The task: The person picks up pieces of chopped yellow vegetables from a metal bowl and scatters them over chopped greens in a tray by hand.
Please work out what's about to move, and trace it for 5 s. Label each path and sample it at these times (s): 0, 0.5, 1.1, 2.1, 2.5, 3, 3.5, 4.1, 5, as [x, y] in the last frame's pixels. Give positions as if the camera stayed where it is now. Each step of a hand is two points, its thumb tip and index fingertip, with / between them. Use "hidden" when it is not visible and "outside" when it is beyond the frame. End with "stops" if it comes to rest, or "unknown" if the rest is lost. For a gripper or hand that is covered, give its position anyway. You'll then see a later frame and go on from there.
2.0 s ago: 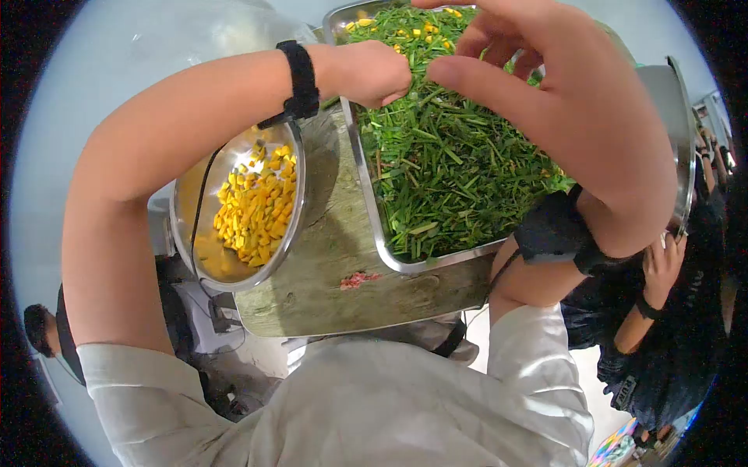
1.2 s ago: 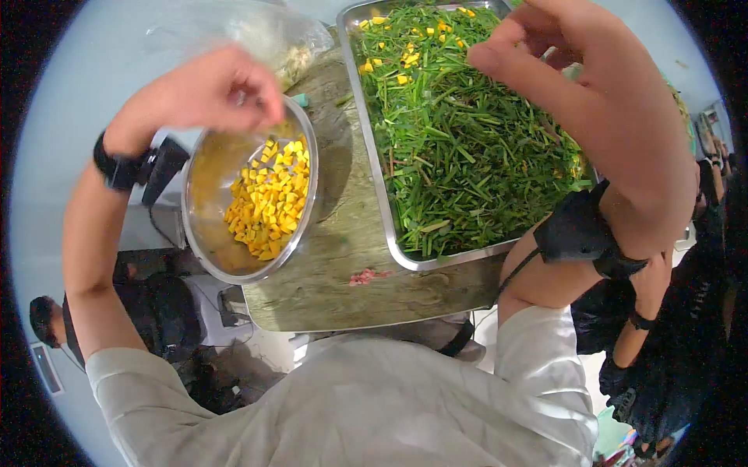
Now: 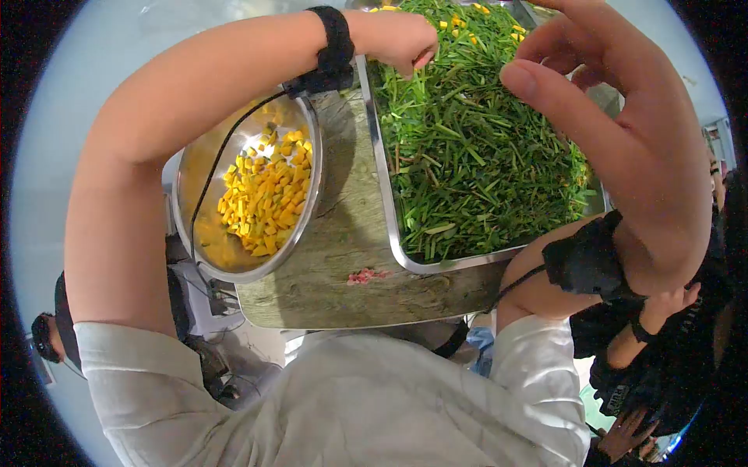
left hand: [408, 74]/[412, 63] [292, 96]/[296, 86] [373, 53]/[366, 41] [242, 117]/[245, 115] [356, 175]/[349, 163] [340, 187]/[333, 170] [374, 183]/[363, 170] [352, 50]/[353, 52] [413, 39]/[410, 31]
right hand: [537, 79]/[518, 8] [530, 85]/[504, 9] [534, 59]/outside [534, 69]/outside [513, 70]/[481, 9] [524, 97]/[500, 36] [532, 101]/[506, 43] [532, 114]/[503, 62] [394, 231]/[409, 183]

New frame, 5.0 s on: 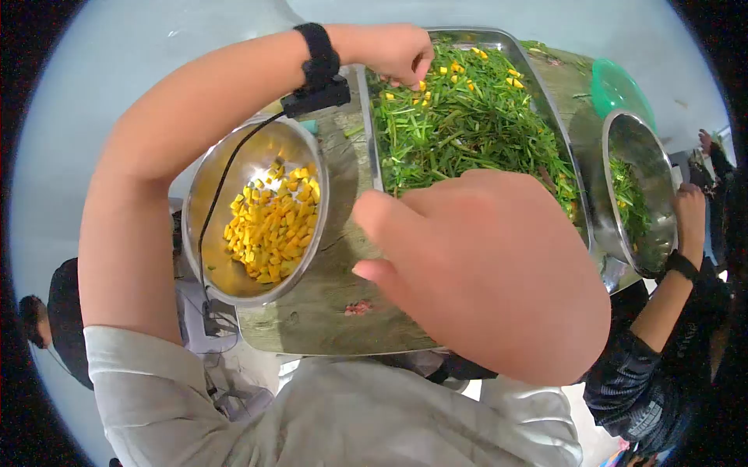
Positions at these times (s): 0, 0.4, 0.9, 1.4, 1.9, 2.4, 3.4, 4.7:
left hand: [415, 88]/[412, 80] [264, 191]/[268, 183] [392, 97]/[391, 94] [388, 101]/[382, 89] [390, 91]/[390, 84] [378, 80]/[382, 76] [392, 55]/[391, 54] [418, 94]/[422, 88]
right hand: [393, 268]/[406, 231] [382, 346]/[383, 310] [378, 315]/[375, 292] [399, 308]/[392, 293] [483, 232]/[483, 190] [468, 218]/[470, 177] [372, 292]/[382, 278] [367, 298]/[374, 265]

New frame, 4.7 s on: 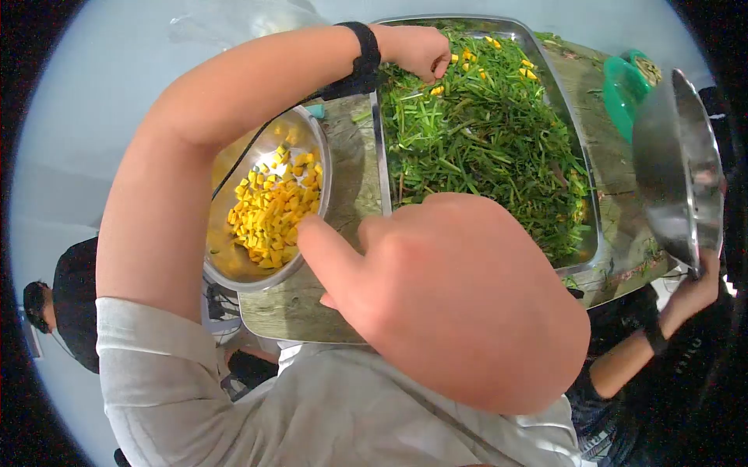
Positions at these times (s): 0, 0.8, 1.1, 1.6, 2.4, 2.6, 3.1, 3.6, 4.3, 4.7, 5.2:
yellow vegetable cube: hidden hidden hidden hidden [400, 55] [322, 91] [399, 66] hidden hidden hidden hidden
left hand: [428, 80]/[432, 74] [421, 78]/[425, 73] [416, 88]/[417, 83] [413, 90]/[417, 86] [395, 60]/[397, 57] [334, 77]/[341, 76] [408, 46]/[416, 51] [254, 177]/[254, 173] [434, 87]/[421, 82] [435, 92]/[432, 83] [436, 85]/[443, 73]
right hand: [360, 293]/[368, 260] [356, 293]/[365, 261] [360, 288]/[364, 262] [357, 288]/[367, 269] [355, 307]/[371, 279] [348, 307]/[345, 272] [382, 299]/[354, 244] [370, 396]/[351, 383] [638, 229]/[640, 235] [447, 324]/[432, 281] [382, 385]/[335, 343]

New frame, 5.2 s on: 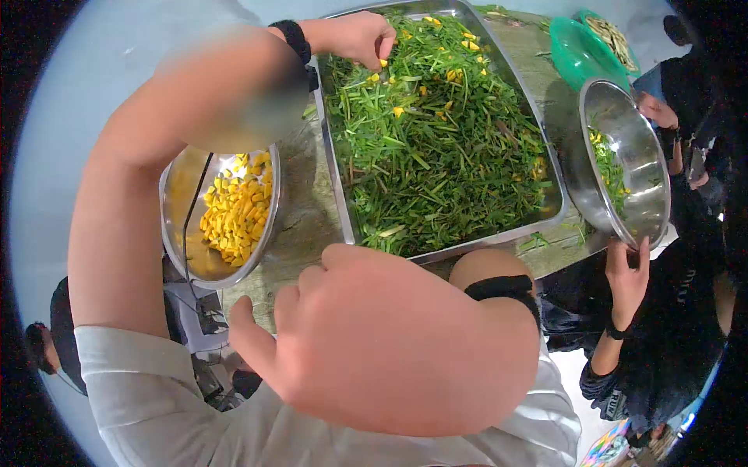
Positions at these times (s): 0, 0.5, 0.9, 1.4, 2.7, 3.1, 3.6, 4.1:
yellow vegetable cube: [397, 111] [397, 111] [397, 111] [397, 111] [397, 111] [358, 116] [292, 130] [211, 157]
left hand: [375, 69]/[381, 57] [272, 70]/[279, 66] [259, 101]/[254, 95] [373, 78]/[379, 73] [161, 256]/[158, 252] [169, 303]/[165, 302] [180, 311]/[176, 308] [188, 301]/[170, 283]
right hand: [328, 347]/[273, 303] [318, 343]/[315, 328] [310, 317]/[283, 293] [310, 294]/[260, 257] [380, 116]/[402, 115] [392, 112]/[413, 94] [397, 111]/[412, 99] [211, 160]/[223, 139]

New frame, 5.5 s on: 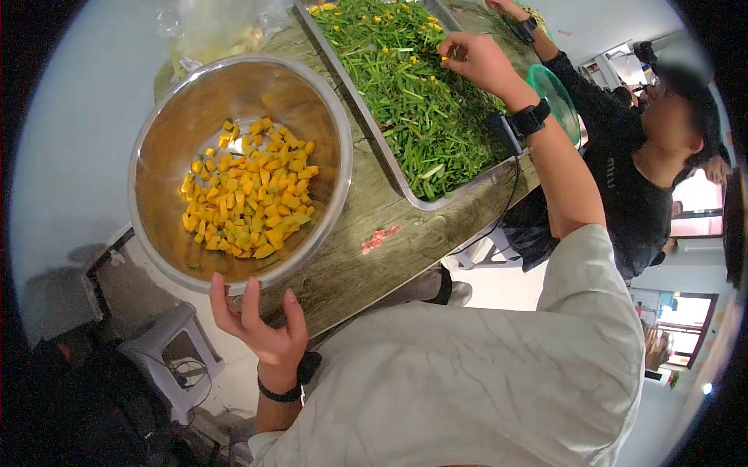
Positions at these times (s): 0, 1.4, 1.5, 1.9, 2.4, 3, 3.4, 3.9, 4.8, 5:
right hand: [446, 60]/[449, 54] [413, 60]/[412, 54] [413, 60]/[412, 53] [414, 54]/[413, 47] [416, 49]/[411, 38] [419, 52]/[412, 46] [307, 179]/[266, 180] [340, 208]/[338, 192] [434, 73]/[440, 70] [439, 77]/[436, 70]

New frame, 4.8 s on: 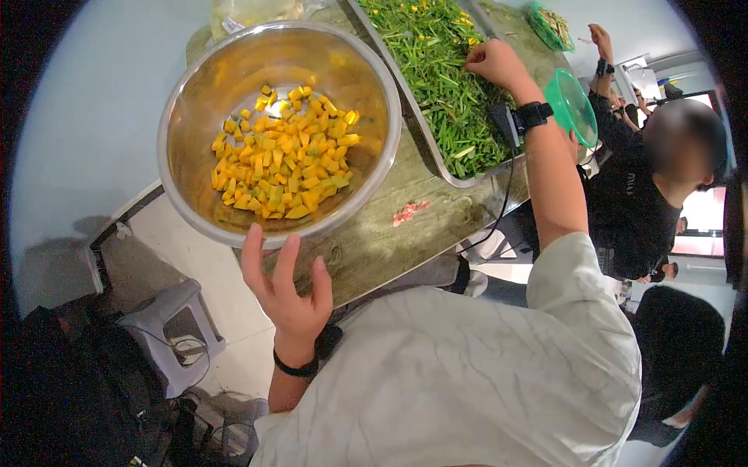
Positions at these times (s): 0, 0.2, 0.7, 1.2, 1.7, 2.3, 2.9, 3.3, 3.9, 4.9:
right hand: [467, 64]/[472, 61] [471, 67]/[469, 61] [475, 65]/[476, 59] [475, 44]/[476, 39] [376, 95]/[360, 86] [470, 55]/[473, 34] [461, 41]/[457, 28] [450, 37]/[445, 28] [450, 65]/[446, 57] [441, 47]/[447, 43]

